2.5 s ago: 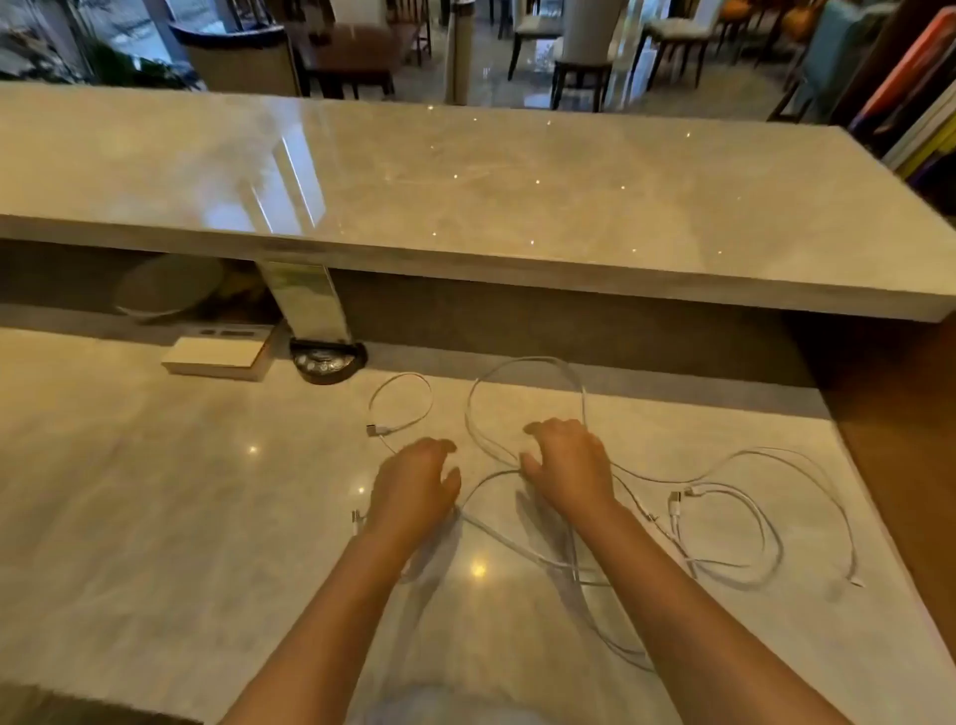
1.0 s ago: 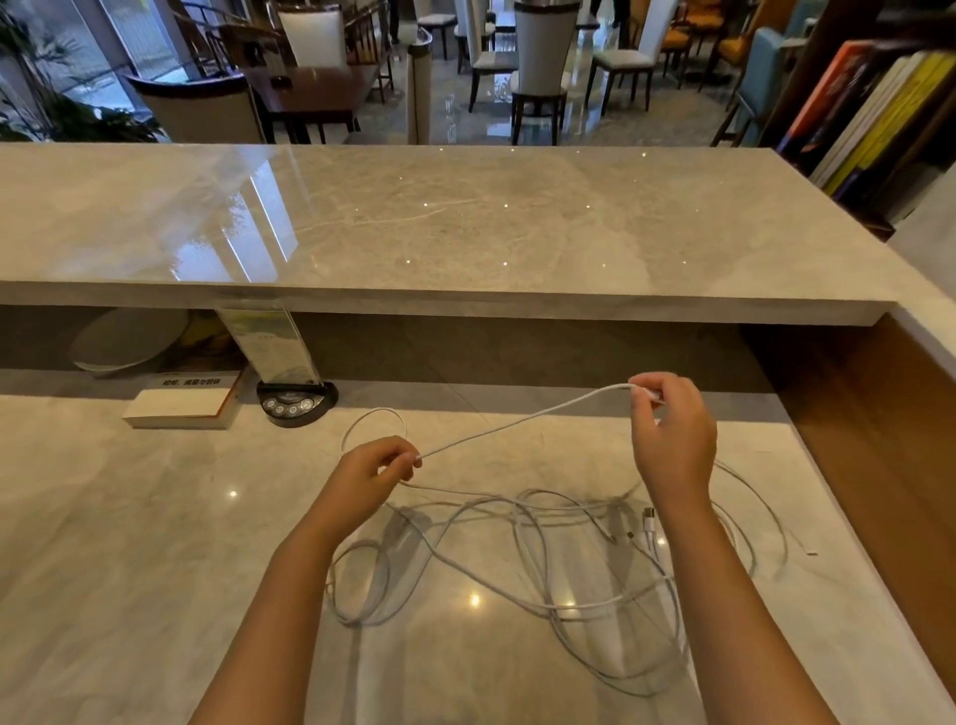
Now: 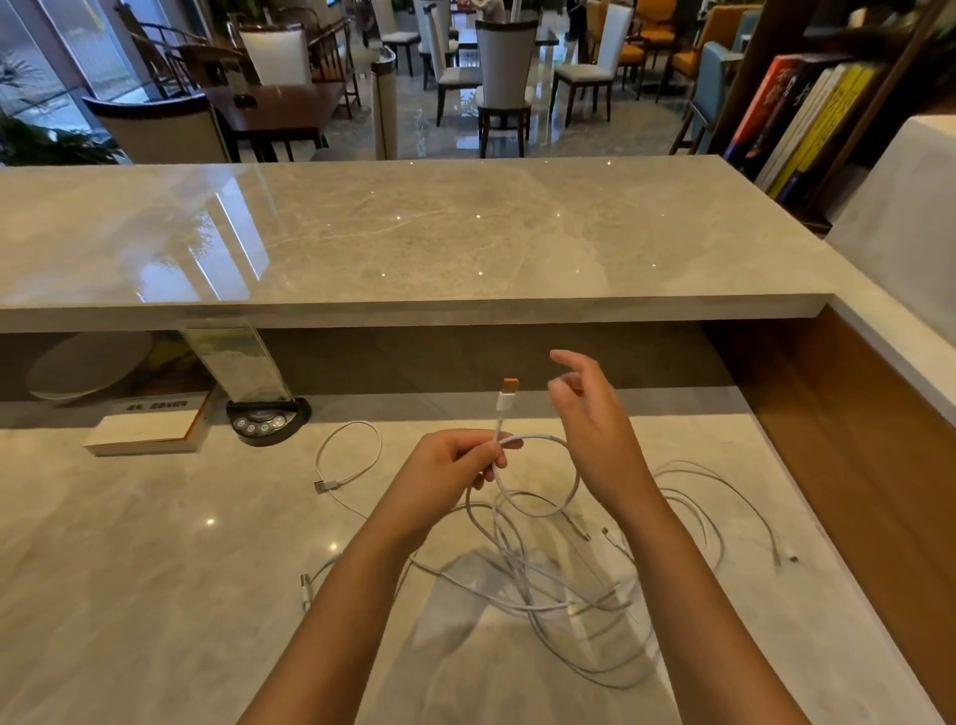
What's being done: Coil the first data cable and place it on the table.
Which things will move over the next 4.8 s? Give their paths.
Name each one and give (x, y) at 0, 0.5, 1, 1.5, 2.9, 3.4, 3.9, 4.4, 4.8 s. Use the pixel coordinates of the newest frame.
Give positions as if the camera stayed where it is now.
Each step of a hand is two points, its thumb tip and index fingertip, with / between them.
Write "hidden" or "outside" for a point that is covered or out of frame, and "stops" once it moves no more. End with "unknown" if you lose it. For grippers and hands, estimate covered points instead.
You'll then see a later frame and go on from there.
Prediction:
white data cable with orange-tipped USB plug: (526, 486) (503, 478) (517, 491) (524, 477) (454, 445) (485, 446) (472, 438) (463, 433) (439, 423)
left hand: (495, 444)/(511, 466) (483, 451)/(502, 468) (489, 463)/(507, 455) (489, 460)/(522, 449) (413, 397)/(435, 389) (441, 424)/(464, 417) (446, 427)/(464, 424) (449, 426)/(469, 416) (404, 410)/(419, 401)
right hand: (538, 389)/(541, 358) (505, 452)/(484, 411) (537, 437)/(515, 423) (542, 409)/(533, 404) (544, 502)/(539, 517) (572, 400)/(586, 421) (507, 403)/(481, 395) (475, 443)/(448, 412) (501, 479)/(492, 486)

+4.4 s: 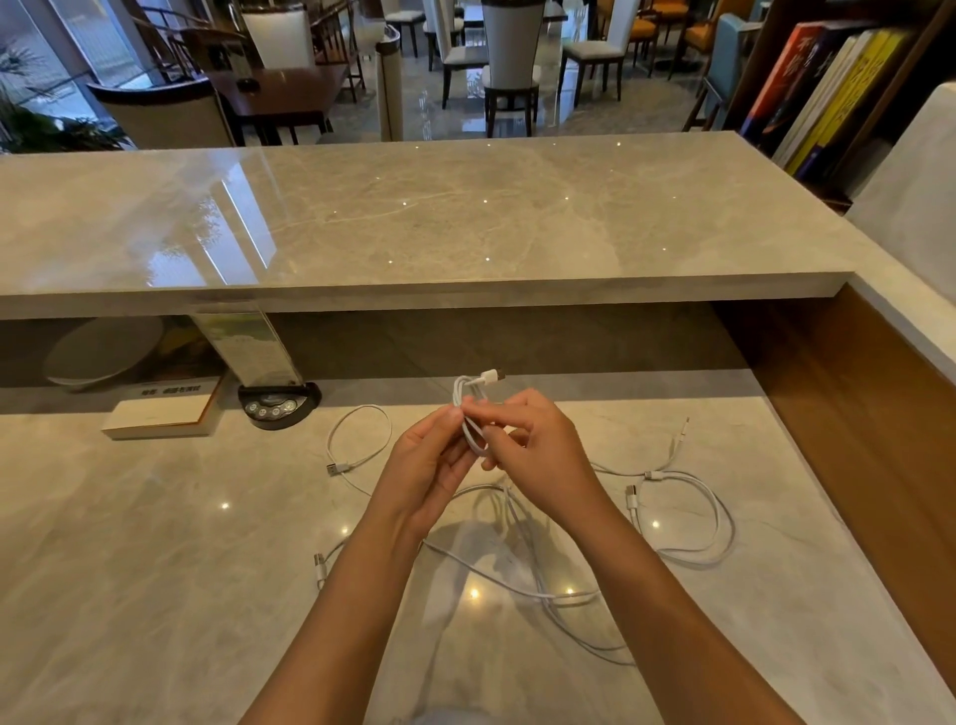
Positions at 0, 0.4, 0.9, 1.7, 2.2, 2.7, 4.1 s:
white data cable with orange-tipped USB plug: (474, 416) (448, 407) (426, 396) (449, 423) (444, 408) (443, 413) (493, 427)
left hand: (459, 408)/(480, 399) (414, 393)/(430, 383) (384, 384)/(397, 370) (428, 416)/(449, 414) (425, 402)/(448, 389) (415, 408)/(434, 395) (464, 425)/(471, 416)
right hand: (485, 425)/(459, 394) (512, 461)/(502, 468) (522, 464)/(515, 472) (476, 360)/(454, 372) (445, 434)/(431, 399) (518, 456)/(515, 455) (517, 423)/(518, 419)

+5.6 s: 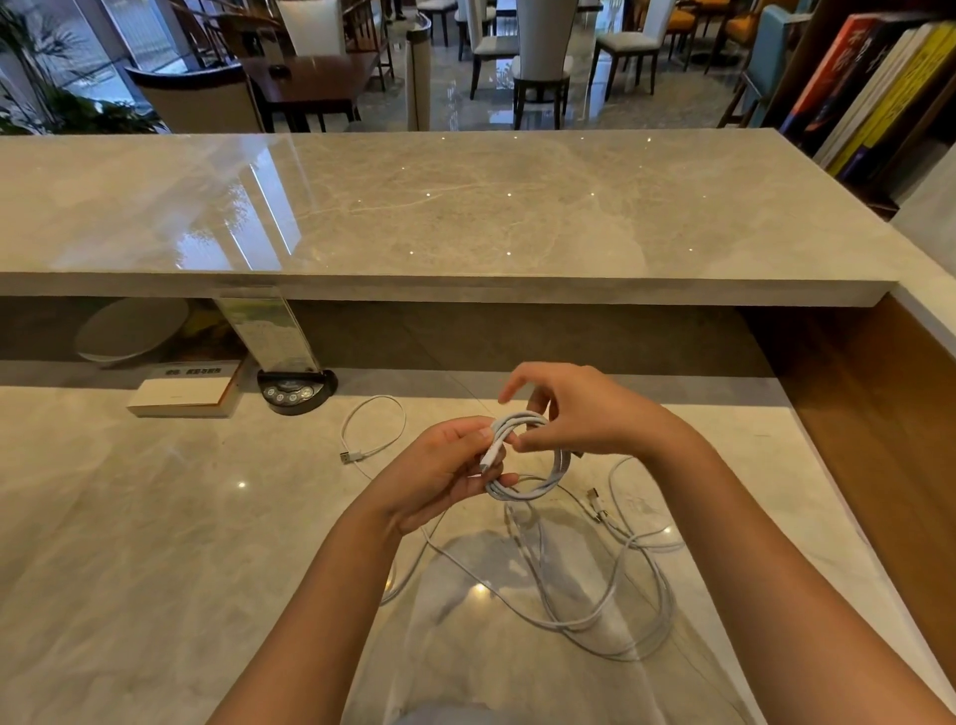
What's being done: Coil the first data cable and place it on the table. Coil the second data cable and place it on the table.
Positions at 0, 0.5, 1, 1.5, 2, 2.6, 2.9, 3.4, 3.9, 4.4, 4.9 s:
white data cable with orange-tipped USB plug: (527, 457) (527, 467) (509, 454) (496, 499) (462, 558) (339, 680) (340, 678) (338, 676) (355, 679) stops
white data cable with slim plugs: (529, 523) (529, 523) (529, 523) (529, 523) (529, 523) (529, 523) (529, 523) (529, 523) (529, 523) (439, 538) (440, 509)
left hand: (494, 430)/(520, 438) (493, 447)/(501, 430) (476, 417)/(471, 399) (474, 475)/(481, 445) (424, 565)/(426, 524) (303, 711)/(306, 652) outside/(323, 677) (301, 719)/(321, 674) (366, 616)/(366, 563) (367, 552)/(361, 530) (423, 462)/(442, 462)
right hand: (510, 438)/(498, 409) (526, 433)/(524, 432) (526, 425)/(522, 442) (518, 468)/(519, 480) (477, 537)/(480, 534) (363, 657)/(364, 656) (354, 663)/(361, 638) (364, 703)/(354, 659) (417, 616)/(399, 584) (428, 561)/(424, 559) (459, 483)/(458, 463)

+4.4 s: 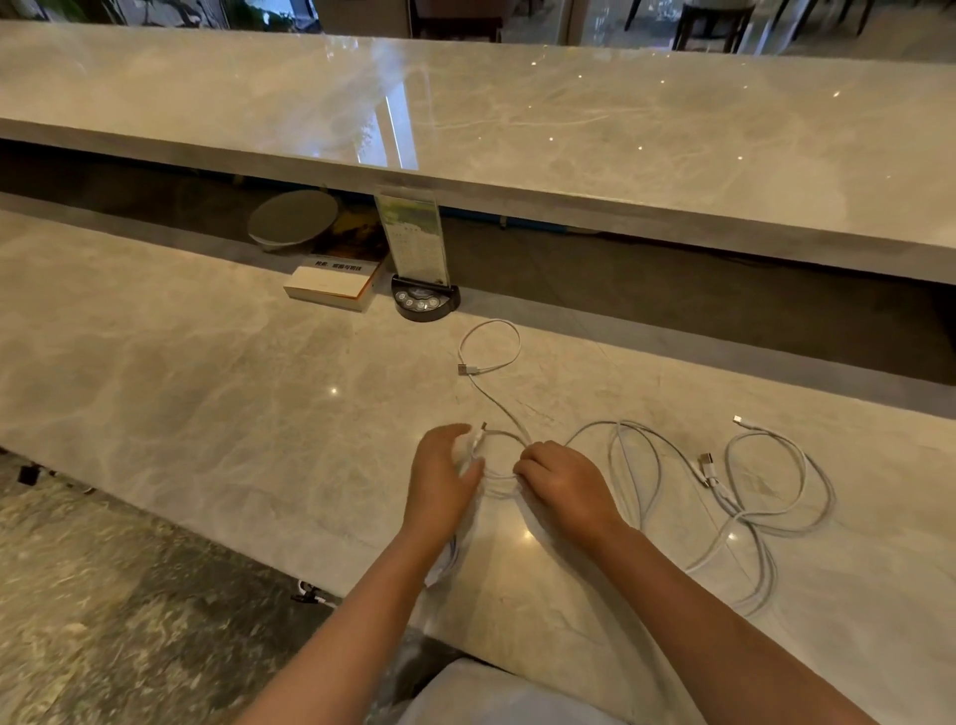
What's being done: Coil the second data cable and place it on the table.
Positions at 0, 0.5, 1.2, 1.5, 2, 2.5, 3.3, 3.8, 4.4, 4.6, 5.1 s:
white data cable with slim plugs: (590, 433) (570, 403) (668, 372) (686, 358) (671, 379) (636, 320) (584, 368) (624, 381) (616, 411) (623, 400) (626, 387)
left hand: (476, 452)/(471, 432) (550, 380)/(569, 383) (693, 298)/(717, 322) (688, 296)/(716, 321) (664, 330)/(698, 347) (638, 249)/(672, 242) (513, 319)/(528, 314) (537, 341)/(551, 337) (576, 367)/(593, 363) (604, 364)/(627, 358) (605, 346)/(634, 345)
right hand: (527, 476)/(525, 473) (586, 405)/(586, 387) (744, 308)/(727, 291) (772, 289)/(760, 277) (760, 290)/(743, 290) (638, 397)/(620, 389) (825, 458)/(839, 456) (917, 365)/(930, 317) (743, 492)/(745, 486) (717, 429)/(707, 401) (681, 449)/(663, 449)

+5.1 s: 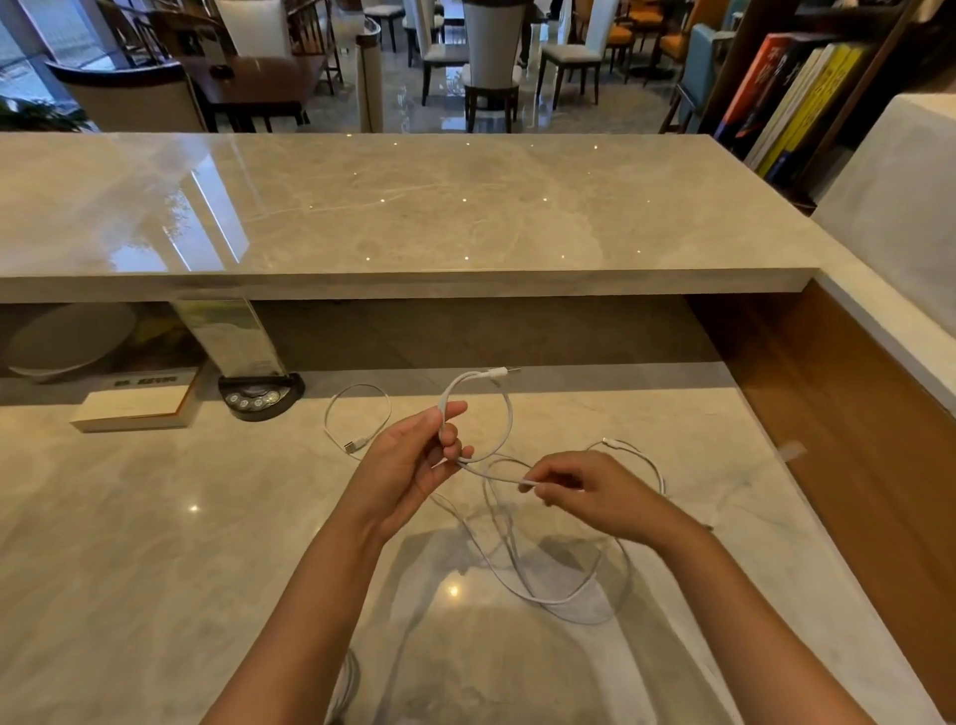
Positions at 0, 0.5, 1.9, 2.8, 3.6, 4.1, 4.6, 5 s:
white data cable with slim plugs: (478, 437) (495, 463) (485, 442) (471, 447) (489, 461) (483, 442) (457, 436) (498, 452)
left hand: (442, 411)/(467, 404) (461, 442)/(482, 447) (467, 437)/(494, 429) (433, 427)/(452, 429) (465, 452)/(486, 454) (465, 437)/(490, 430) (427, 427)/(443, 417) (460, 443)/(479, 438)
right hand: (532, 486)/(517, 492) (562, 427)/(603, 439) (486, 465)/(470, 429) (602, 472)/(602, 484) (507, 400)/(487, 400) (482, 471)/(462, 417) (525, 500)/(521, 494) (562, 452)/(566, 455)

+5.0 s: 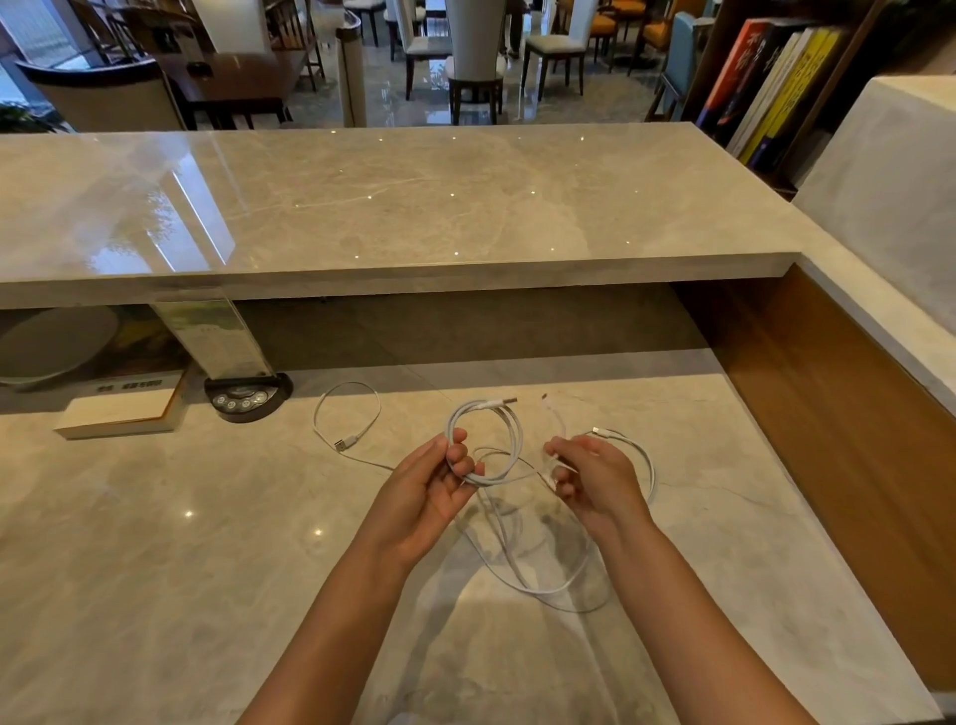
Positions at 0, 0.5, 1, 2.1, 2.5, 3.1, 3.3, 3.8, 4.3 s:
white data cable with slim plugs: (487, 444) (496, 449) (500, 446) (539, 462) (528, 461) (539, 477) (547, 477) (535, 473) (514, 462)
left hand: (448, 437)/(466, 431) (461, 439)/(472, 439) (469, 438)/(483, 438) (502, 439)/(517, 452) (495, 439)/(511, 454) (517, 447)/(538, 464) (521, 447)/(548, 464) (509, 448)/(522, 440) (478, 447)/(493, 416)
right hand: (551, 442)/(554, 445) (535, 462)/(518, 459) (517, 453)/(510, 438) (576, 436)/(558, 431) (541, 438)/(528, 401) (518, 439)/(514, 435) (526, 431)/(521, 439) (554, 455)/(557, 468) (535, 446)/(537, 463)

